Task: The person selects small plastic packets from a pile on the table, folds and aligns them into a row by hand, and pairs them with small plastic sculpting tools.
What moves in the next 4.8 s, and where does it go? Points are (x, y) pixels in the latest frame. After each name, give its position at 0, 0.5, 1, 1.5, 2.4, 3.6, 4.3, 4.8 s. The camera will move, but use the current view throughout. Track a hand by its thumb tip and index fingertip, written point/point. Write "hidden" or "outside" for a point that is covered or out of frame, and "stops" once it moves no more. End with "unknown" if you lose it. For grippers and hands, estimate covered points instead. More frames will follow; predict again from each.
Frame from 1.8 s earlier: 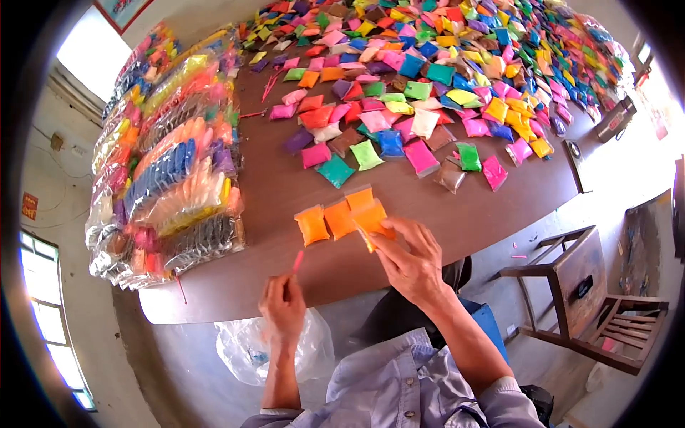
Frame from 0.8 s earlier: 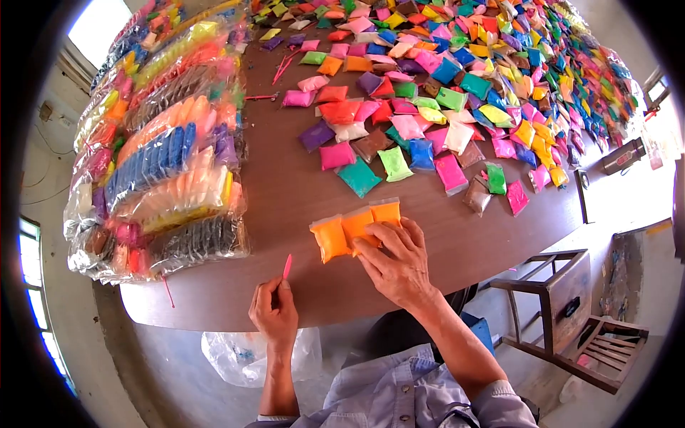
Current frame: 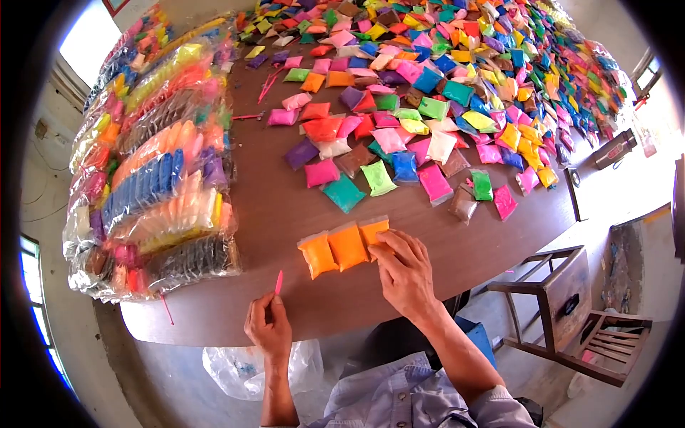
pink plastic sculpting tool: (278, 288) (279, 288) (280, 287) (284, 288) (296, 304) stops
orange clay packet: (340, 78) (340, 78) (340, 78) (340, 78) (340, 78) (420, 232) (427, 260) (423, 275)
left hand: (274, 298)/(273, 295) (274, 298)/(273, 296) (275, 298)/(274, 296) (278, 299)/(278, 297) (295, 189)/(282, 184) (424, 230)/(424, 225) (440, 266)/(438, 262) (437, 267)/(433, 266)
right hand: (383, 259)/(375, 249) (389, 258)/(384, 246) (402, 246)/(401, 240) (405, 245)/(401, 249) (403, 245)/(403, 246) (443, 245)/(434, 242) (450, 262)/(444, 262) (447, 266)/(445, 265)

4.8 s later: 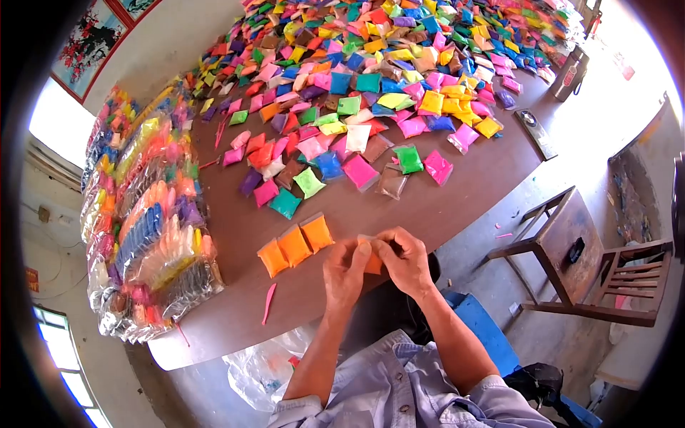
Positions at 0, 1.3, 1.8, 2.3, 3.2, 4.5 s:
orange clay packet: (371, 257) (368, 248) (371, 242) (371, 241) (367, 251) (370, 258)

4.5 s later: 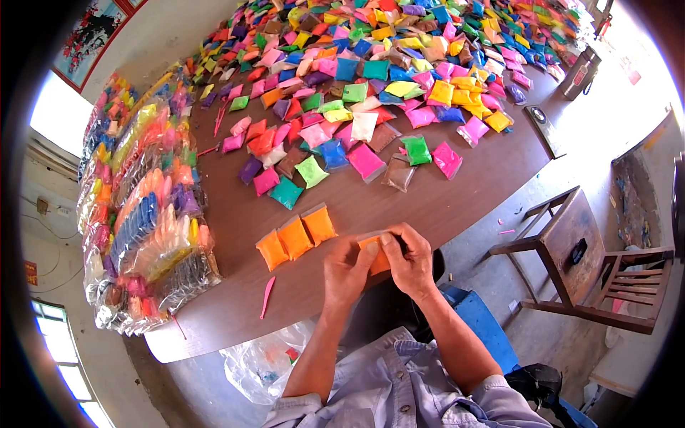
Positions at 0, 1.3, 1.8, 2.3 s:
orange clay packet: (375, 253) (371, 236) stops

